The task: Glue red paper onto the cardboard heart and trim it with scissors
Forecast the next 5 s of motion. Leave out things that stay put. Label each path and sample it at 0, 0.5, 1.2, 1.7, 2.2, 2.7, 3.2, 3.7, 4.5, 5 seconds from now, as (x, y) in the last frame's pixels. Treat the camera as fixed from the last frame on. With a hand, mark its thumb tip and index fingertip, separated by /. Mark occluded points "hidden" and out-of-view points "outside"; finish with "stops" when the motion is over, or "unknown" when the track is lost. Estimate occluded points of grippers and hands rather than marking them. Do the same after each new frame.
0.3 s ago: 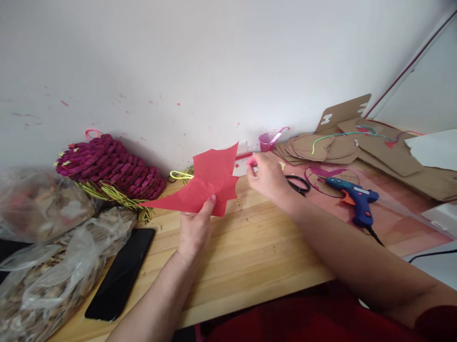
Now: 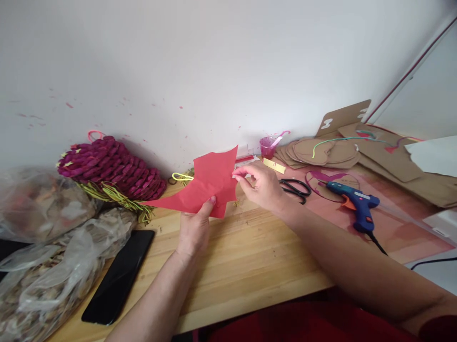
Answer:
cardboard heart with red paper and yellow cord: (211, 184) (215, 187) (214, 182) (211, 182) (215, 184) (209, 180) (206, 179) (206, 178) (196, 177) (210, 184)
left hand: (216, 196)/(206, 185) (218, 197)/(208, 185) (215, 195)/(207, 184) (212, 194)/(204, 182) (215, 196)/(207, 185) (208, 193)/(198, 183) (204, 191)/(197, 184) (203, 188)/(200, 181) (185, 183)/(187, 179) (191, 184)/(196, 182)
right hand: (240, 175)/(236, 177) (240, 177)/(239, 181) (235, 174)/(236, 179) (235, 174)/(235, 173) (238, 176)/(239, 177) (249, 158)/(251, 165) (240, 187)/(239, 184) (232, 198)/(237, 202) (286, 189)/(289, 190) unknown

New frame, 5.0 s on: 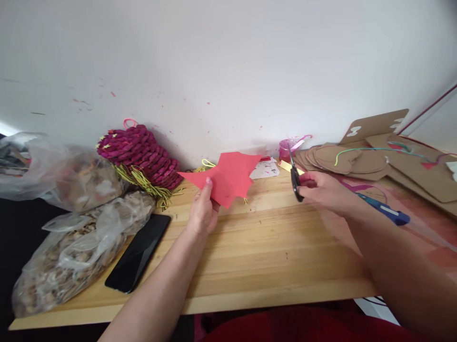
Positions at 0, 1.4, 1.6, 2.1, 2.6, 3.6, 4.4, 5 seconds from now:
cardboard heart with red paper and yellow cord: (228, 179) (221, 174) (221, 173) (220, 175) (224, 178) hidden (241, 180) (237, 177)
black-handled scissors: hidden (256, 195) (256, 195) (256, 196) (255, 199) (283, 175) (280, 179) (290, 171)
left hand: (211, 177)/(214, 176) (220, 181)/(219, 177) (221, 181)/(219, 178) (227, 184)/(222, 180) (228, 185)/(223, 179) unknown

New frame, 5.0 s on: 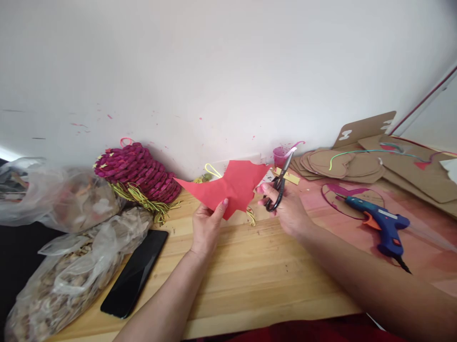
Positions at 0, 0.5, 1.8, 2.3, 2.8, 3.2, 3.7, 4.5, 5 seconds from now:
cardboard heart with red paper and yellow cord: (232, 188) (242, 200) (239, 203) (231, 199) (235, 198) (236, 199) (236, 199) (231, 198) (229, 197)
black-handled scissors: (278, 183) (273, 191) (271, 192) (268, 192) (262, 203) stops
left hand: (228, 200)/(225, 194) (223, 206)/(232, 203) (234, 208)/(234, 200) (227, 203)/(228, 200) (232, 203)/(231, 197) (236, 204)/(234, 196) (237, 204)/(232, 194) (229, 202)/(225, 196) (226, 200)/(224, 196)
right hand: (262, 184)/(265, 188) (254, 196)/(254, 199) (253, 203)/(257, 199) (261, 189)/(256, 208) (253, 199)/(251, 216) (252, 199)/(251, 215) (251, 201)/(257, 217) (247, 207)/(261, 216) (246, 208)/(262, 215)

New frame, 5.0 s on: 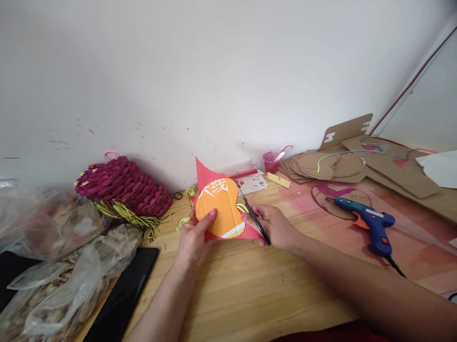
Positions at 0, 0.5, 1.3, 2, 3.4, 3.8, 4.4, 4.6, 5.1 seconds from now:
cardboard heart with red paper and yellow cord: (220, 207) (218, 208) (220, 209) (229, 217) (217, 200) (217, 199) (209, 198) stops
black-handled scissors: (251, 212) (252, 212) (255, 210) (257, 196) (254, 208) (253, 207) (251, 208) stops
left hand: (217, 211)/(215, 206) (214, 210)/(214, 207) (218, 211)/(216, 208) (224, 214)/(220, 208) (218, 209)/(211, 198) (217, 209)/(212, 198) (210, 207)/(204, 196) (209, 206)/(201, 196) (206, 205)/(197, 194)
right hand: (237, 218)/(254, 224) (239, 216)/(256, 223) (242, 212)/(260, 223) (242, 211)/(252, 211) (242, 212)/(255, 221) (244, 211)/(255, 222) (240, 215)/(258, 222) stops

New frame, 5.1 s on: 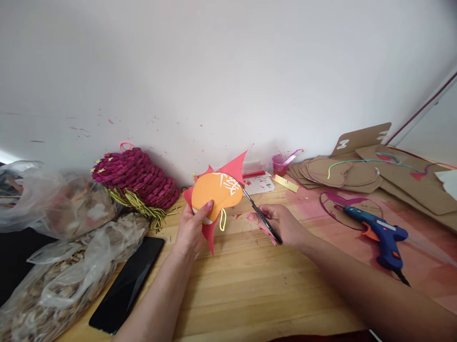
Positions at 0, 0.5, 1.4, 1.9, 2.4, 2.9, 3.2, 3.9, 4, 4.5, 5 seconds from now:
cardboard heart with red paper and yellow cord: (216, 194) (221, 196) (223, 199) (222, 200) (220, 201) (223, 203) (222, 204) (224, 208) (224, 208) (226, 215) (229, 219)
black-handled scissors: (257, 210) (260, 211) (261, 210) (261, 211) (260, 210) (263, 212) (262, 212) (264, 213) (264, 213) (268, 215) (266, 217)
left hand: (214, 202)/(205, 190) (218, 204)/(210, 191) (219, 206)/(211, 191) (218, 207)/(210, 190) (217, 208)/(210, 191) (220, 210)/(214, 192) (218, 211)/(212, 193) (219, 216)/(216, 202) (219, 217)/(217, 203) (222, 221)/(219, 205) (225, 226)/(225, 209)
right hand: (246, 218)/(264, 225) (248, 215)/(263, 224) (250, 215)/(260, 226) (249, 215)/(266, 225) (249, 219)/(266, 225) (249, 219)/(267, 226) (249, 221)/(268, 224) (251, 223)/(271, 226) (251, 224)/(271, 226) (254, 226)/(276, 228) (253, 229)/(277, 228)

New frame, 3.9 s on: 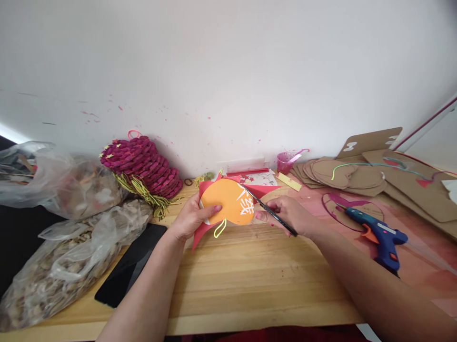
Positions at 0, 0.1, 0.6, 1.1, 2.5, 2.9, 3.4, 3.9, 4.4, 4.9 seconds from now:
cardboard heart with red paper and yellow cord: (227, 200) (227, 201) (228, 207) (231, 211) (232, 195) (228, 203) (226, 203) (227, 204) (239, 214) (233, 210)
black-handled scissors: (266, 208) (266, 208) (270, 211) (268, 212) (271, 202) (266, 209) (265, 209) (279, 189) (293, 182) (252, 226)
left hand: (222, 208)/(219, 195) (222, 209)/(220, 196) (225, 213)/(222, 198) (227, 217)/(227, 202) (179, 189)/(214, 183) (224, 199)/(222, 195) (226, 199)/(223, 194) (229, 200)/(223, 192) (243, 212)/(239, 202) (239, 206)/(236, 200)
right hand: (253, 217)/(272, 221) (253, 217)/(272, 221) (256, 220)/(276, 223) (254, 222)/(278, 224) (256, 206)/(272, 215) (251, 213)/(267, 221) (251, 216)/(267, 223) (260, 197)/(268, 202) (269, 188)/(277, 188) (250, 230)/(251, 230)

